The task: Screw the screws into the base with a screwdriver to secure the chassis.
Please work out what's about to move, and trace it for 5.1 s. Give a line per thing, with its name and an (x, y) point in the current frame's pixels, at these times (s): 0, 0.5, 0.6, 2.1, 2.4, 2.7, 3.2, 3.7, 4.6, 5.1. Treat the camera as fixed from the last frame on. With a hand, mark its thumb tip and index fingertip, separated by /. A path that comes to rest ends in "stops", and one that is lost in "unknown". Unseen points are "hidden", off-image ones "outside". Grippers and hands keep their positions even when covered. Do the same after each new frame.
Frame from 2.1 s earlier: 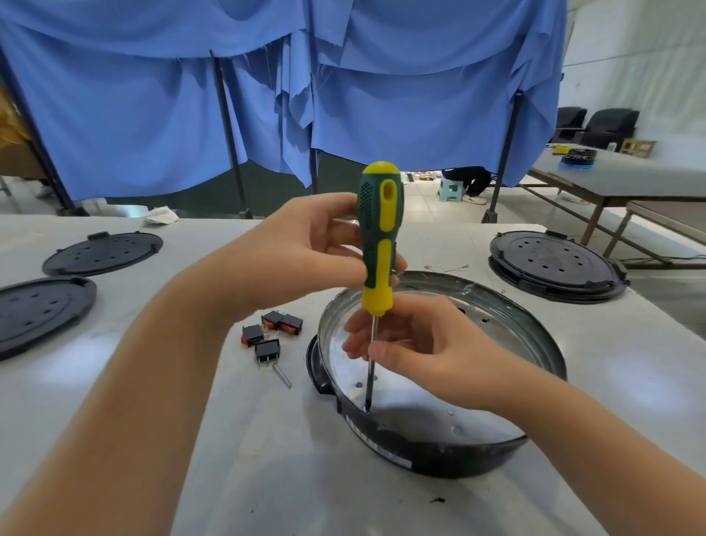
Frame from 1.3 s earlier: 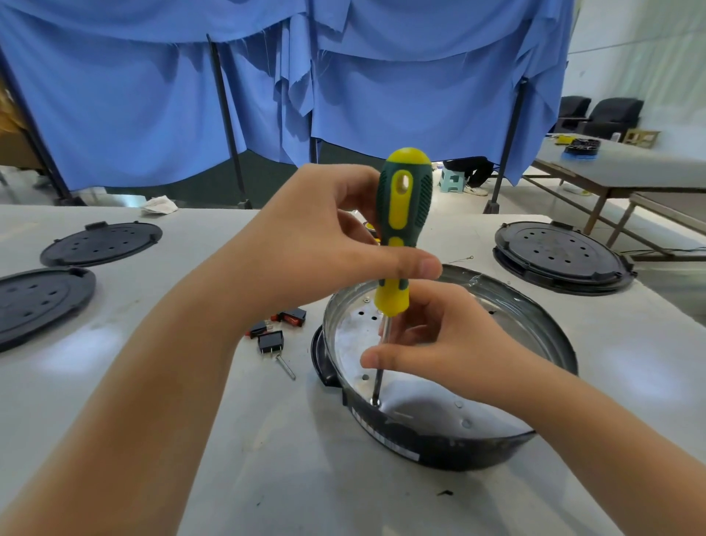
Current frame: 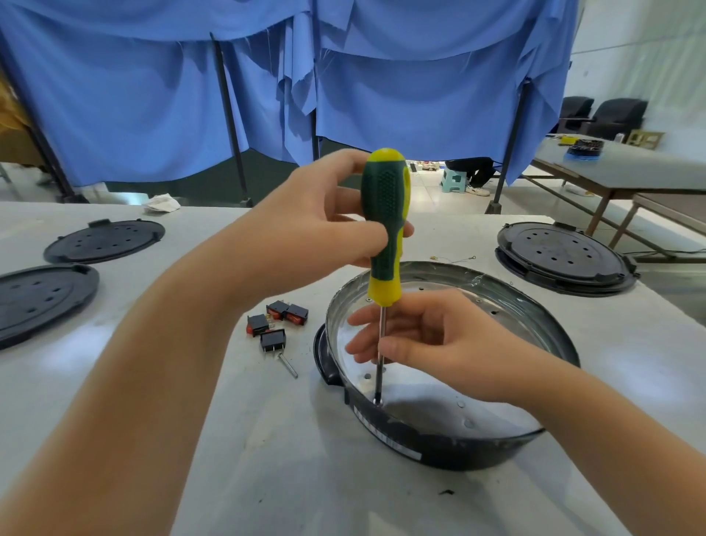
green and yellow screwdriver: (385, 269) (399, 273) (398, 274) (389, 274) (399, 275) (383, 271) (386, 277) (382, 270) (381, 272) (375, 277)
left hand: (384, 246)/(410, 184) (448, 263)/(428, 218) (450, 268)/(429, 225) (421, 258)/(421, 200) (431, 267)/(426, 225) (373, 254)/(412, 195) (435, 263)/(423, 222) (395, 244)/(411, 183) (435, 214)/(405, 195) (411, 223)/(408, 216)
right hand: (379, 345)/(350, 324) (362, 365)/(384, 335) (362, 364)/(382, 334) (370, 350)/(380, 336) (368, 349)/(381, 333) (380, 347)/(355, 326) (369, 361)/(378, 341) (381, 335)/(357, 322) (377, 338)/(369, 331) (370, 344)/(376, 333)

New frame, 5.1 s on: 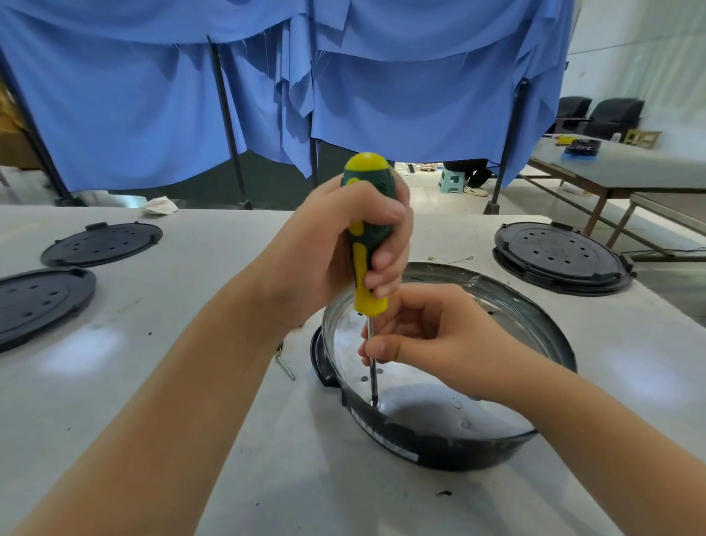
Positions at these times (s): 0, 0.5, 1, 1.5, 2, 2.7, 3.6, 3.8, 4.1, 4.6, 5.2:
green and yellow screwdriver: (370, 279) (383, 275) (373, 283) (375, 286) (398, 277) (393, 278) (383, 285) (370, 288) (368, 274) (390, 269) (470, 230)
left hand: (404, 224)/(402, 217) (427, 178)/(408, 172) (439, 191)/(399, 221) (403, 192)/(402, 209) (419, 159)/(433, 185) (403, 137)/(420, 200) (461, 192)/(419, 221) (447, 194)/(411, 224) (417, 161)/(417, 204) (389, 145)/(418, 176) (284, 323)/(281, 334)
right hand: (366, 346)/(372, 335) (368, 337)/(378, 325) (361, 357)/(381, 344) (357, 361)/(382, 349) (361, 348)/(375, 336) (349, 352)/(369, 338) (348, 362)/(377, 353) (346, 366)/(373, 353) (361, 327)/(350, 329) (374, 309)/(373, 282) (445, 284)/(435, 253)

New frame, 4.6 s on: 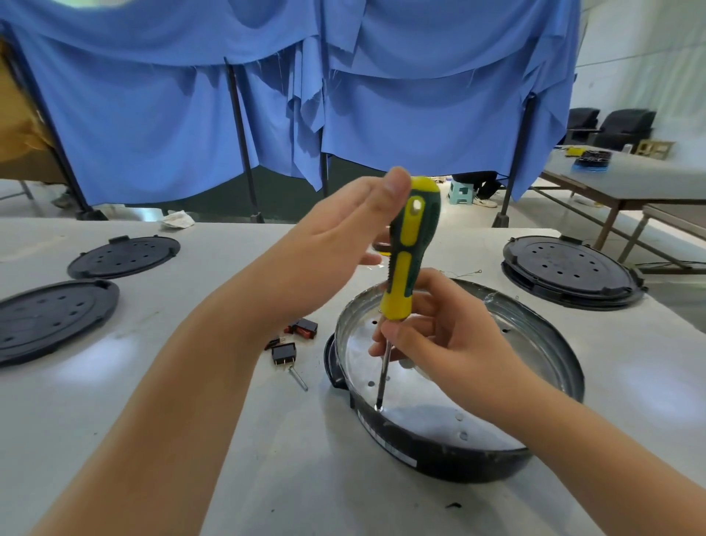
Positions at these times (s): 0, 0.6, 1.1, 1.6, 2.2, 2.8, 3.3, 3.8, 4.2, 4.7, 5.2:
green and yellow screwdriver: (400, 285) (477, 249) (430, 387) (426, 399) (400, 373) (484, 327) (481, 334) (509, 318) stops
round black base with metal chassis plate: (458, 375) (458, 375) (452, 376) (452, 376) (444, 370) (434, 367) (424, 368) (418, 368) stops
long silver screw: (298, 379) (298, 379) hidden hidden (326, 306) (446, 399) (478, 420) (483, 419) (477, 424) (487, 412) (489, 428)
left hand: (400, 174)/(427, 199) (298, 335)/(294, 345) (296, 356)/(273, 370) (306, 342)/(300, 354) (328, 312)/(330, 299) (449, 378)/(447, 376) (470, 407)/(466, 395) (483, 407)/(478, 398) (480, 407)/(475, 398) (481, 397)/(483, 398) (485, 419)/(492, 425)
right hand: (386, 323)/(384, 297) (453, 300)/(443, 271) (426, 465)/(430, 416) (422, 441)/(427, 422) (368, 416)/(397, 392) (454, 337)/(478, 325) (454, 336)/(480, 344) (479, 310)/(499, 335) (477, 314)/(493, 337) stops

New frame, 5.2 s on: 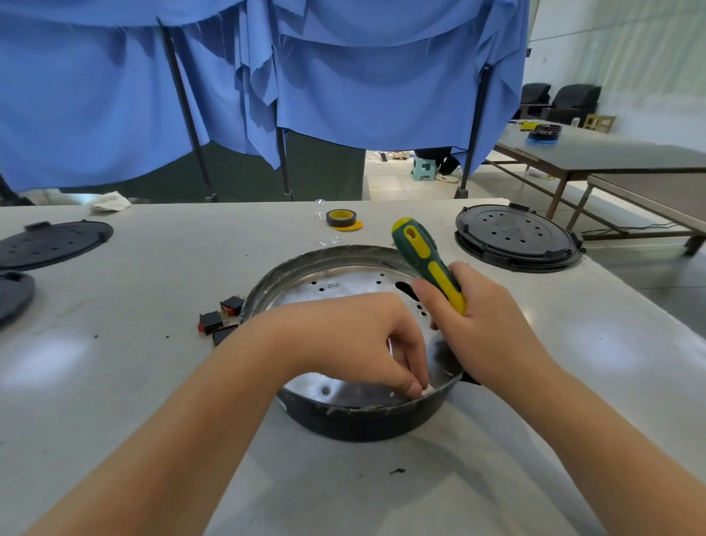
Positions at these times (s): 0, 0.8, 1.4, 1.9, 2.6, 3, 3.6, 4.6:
green and yellow screwdriver: (446, 285) (443, 296) (430, 312) (431, 312) (432, 313) (444, 297) (510, 238) (465, 253)
round black base with metal chassis plate: (355, 340) (356, 341) (365, 351) (365, 351) (365, 353) (371, 358) stops
long silver screw: (424, 392) (420, 394) (415, 414) hidden hidden (413, 413) (413, 410) (406, 429)
left hand: (425, 383)/(432, 389) (420, 384)/(430, 389) (418, 407)/(421, 411) (423, 405)/(420, 411) (420, 407)/(416, 410) (416, 409)/(422, 399) (420, 409)/(422, 409) (403, 423)/(434, 394)
right hand: (415, 278)/(433, 300) (414, 295)/(439, 312) (402, 316)/(436, 336) (404, 315)/(438, 335) (401, 314)/(437, 335) (410, 293)/(426, 319) (511, 222)/(485, 232) (465, 236)/(433, 247)

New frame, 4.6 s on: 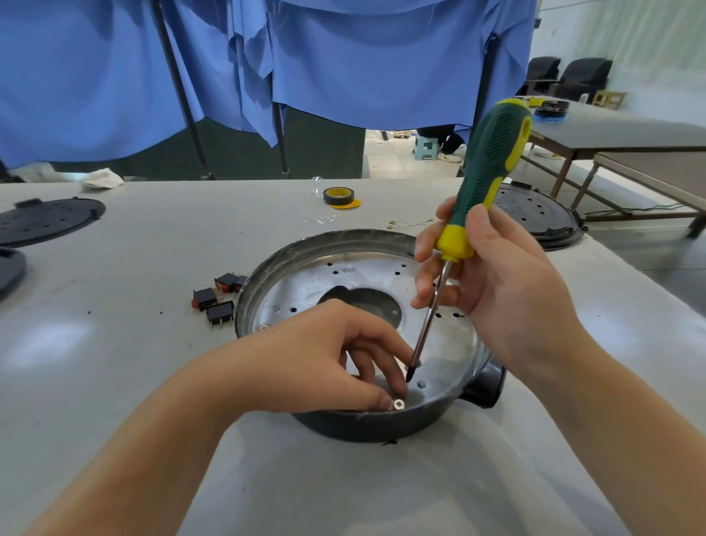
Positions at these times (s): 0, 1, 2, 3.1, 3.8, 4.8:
green and yellow screwdriver: (462, 224) (434, 242) (446, 262) (447, 256) (437, 257) (449, 253)
left hand: (395, 398)/(427, 369) (396, 402)/(421, 378) (426, 395)/(418, 365) (439, 381)/(421, 358) (438, 381)/(427, 358) (438, 389)/(415, 372)
right hand: (462, 206)/(429, 218) (430, 235)/(400, 240) (361, 317)/(434, 256) (399, 330)/(416, 265) (409, 328)/(398, 245) (411, 303)/(422, 251)

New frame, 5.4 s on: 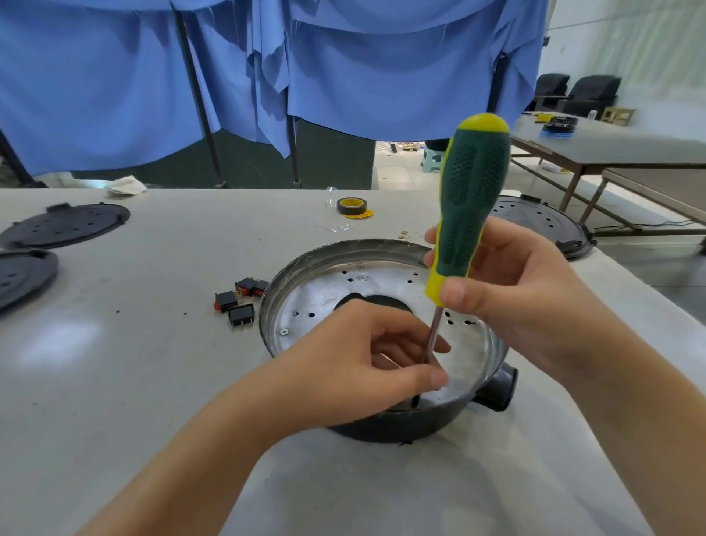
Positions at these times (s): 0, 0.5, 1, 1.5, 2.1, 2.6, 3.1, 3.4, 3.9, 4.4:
green and yellow screwdriver: (452, 265) (444, 262) (460, 264) (436, 261) (427, 260) (448, 264) (446, 265) (445, 260) (436, 265) (429, 258)
left hand: (444, 376)/(449, 356) (425, 361)/(447, 357) (451, 380)/(436, 362) (428, 359)/(446, 353) (426, 357)/(437, 360) (442, 366)/(448, 357) (433, 359)/(450, 351) (429, 354)/(447, 348) (442, 369)/(430, 359) (429, 347)/(443, 338)
right hand: (452, 302)/(425, 252) (471, 254)/(406, 213) (419, 309)/(433, 265) (435, 279)/(414, 232) (455, 252)/(410, 214) (433, 302)/(423, 246) (452, 281)/(420, 232) (432, 271)/(428, 239) (438, 262)/(411, 234) (446, 246)/(412, 213)

